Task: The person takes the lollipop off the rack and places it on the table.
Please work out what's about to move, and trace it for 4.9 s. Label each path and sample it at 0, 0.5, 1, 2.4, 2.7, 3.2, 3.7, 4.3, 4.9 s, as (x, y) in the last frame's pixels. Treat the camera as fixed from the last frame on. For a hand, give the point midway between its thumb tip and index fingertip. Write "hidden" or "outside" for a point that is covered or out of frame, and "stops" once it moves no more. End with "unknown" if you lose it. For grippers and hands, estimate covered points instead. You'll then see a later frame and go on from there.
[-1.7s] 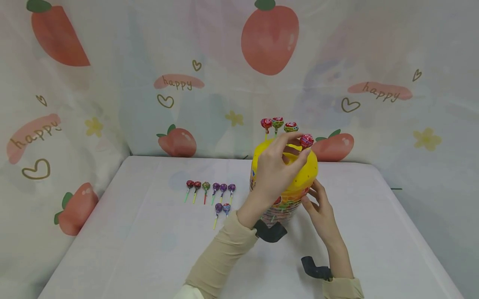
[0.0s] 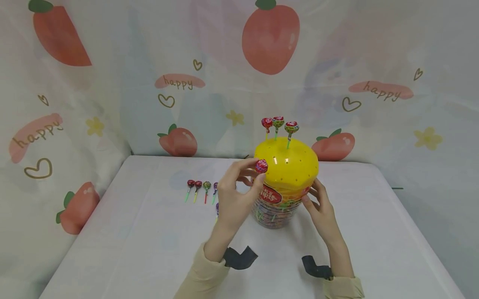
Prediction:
pink-red lollipop: (261, 168) (231, 177) (212, 183) (212, 206) stops
left hand: (269, 168) (240, 177) (222, 182) (221, 204) (221, 203) (217, 197) (225, 188) (250, 172) (271, 155)

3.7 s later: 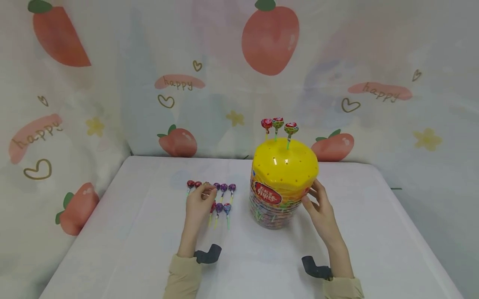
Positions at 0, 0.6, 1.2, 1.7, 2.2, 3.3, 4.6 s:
green lollipop: (291, 130) (291, 130) (291, 130) (291, 130) (290, 128) (289, 129) (231, 177)
left hand: (225, 188) (250, 173) (271, 156) (285, 138) (297, 131) (296, 131) (241, 176)

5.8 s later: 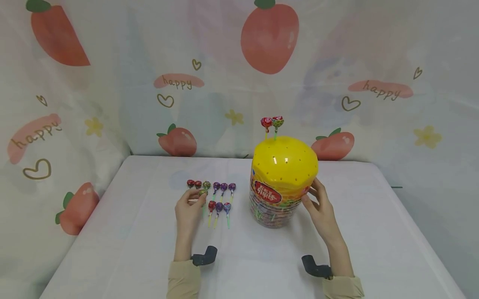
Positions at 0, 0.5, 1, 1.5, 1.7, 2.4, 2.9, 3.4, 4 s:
green lollipop: (204, 193) (203, 200) (203, 203) (203, 205) (203, 205) hidden hidden (203, 206) (203, 206)
left hand: (212, 191) (212, 199) (213, 203) (212, 202) (210, 200) (214, 190) (225, 176) (243, 154) (262, 136)

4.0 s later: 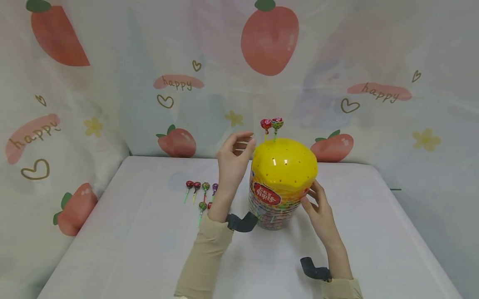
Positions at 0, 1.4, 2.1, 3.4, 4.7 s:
green lollipop: (278, 125) (278, 123) (275, 117) (239, 170) (196, 189)
left hand: (262, 137) (287, 123) (284, 118) (249, 169) (206, 187)

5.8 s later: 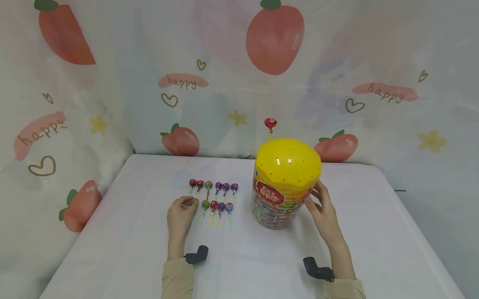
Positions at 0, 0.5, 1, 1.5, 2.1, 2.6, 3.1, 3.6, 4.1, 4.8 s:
left hand: (204, 199) (204, 199) (201, 195) (219, 187) (240, 174) (252, 152) (264, 133) (275, 124) (279, 123) (275, 117)

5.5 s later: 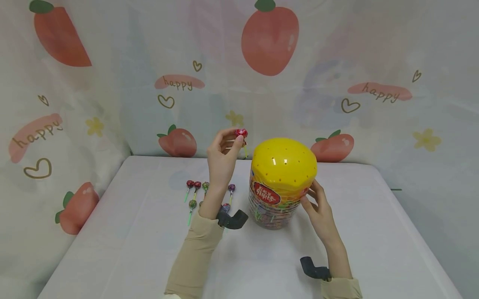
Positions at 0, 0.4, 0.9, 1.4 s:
red lollipop: (242, 135) (232, 152) (222, 170) (210, 179)
left hand: (249, 134) (240, 151) (231, 168) (218, 177)

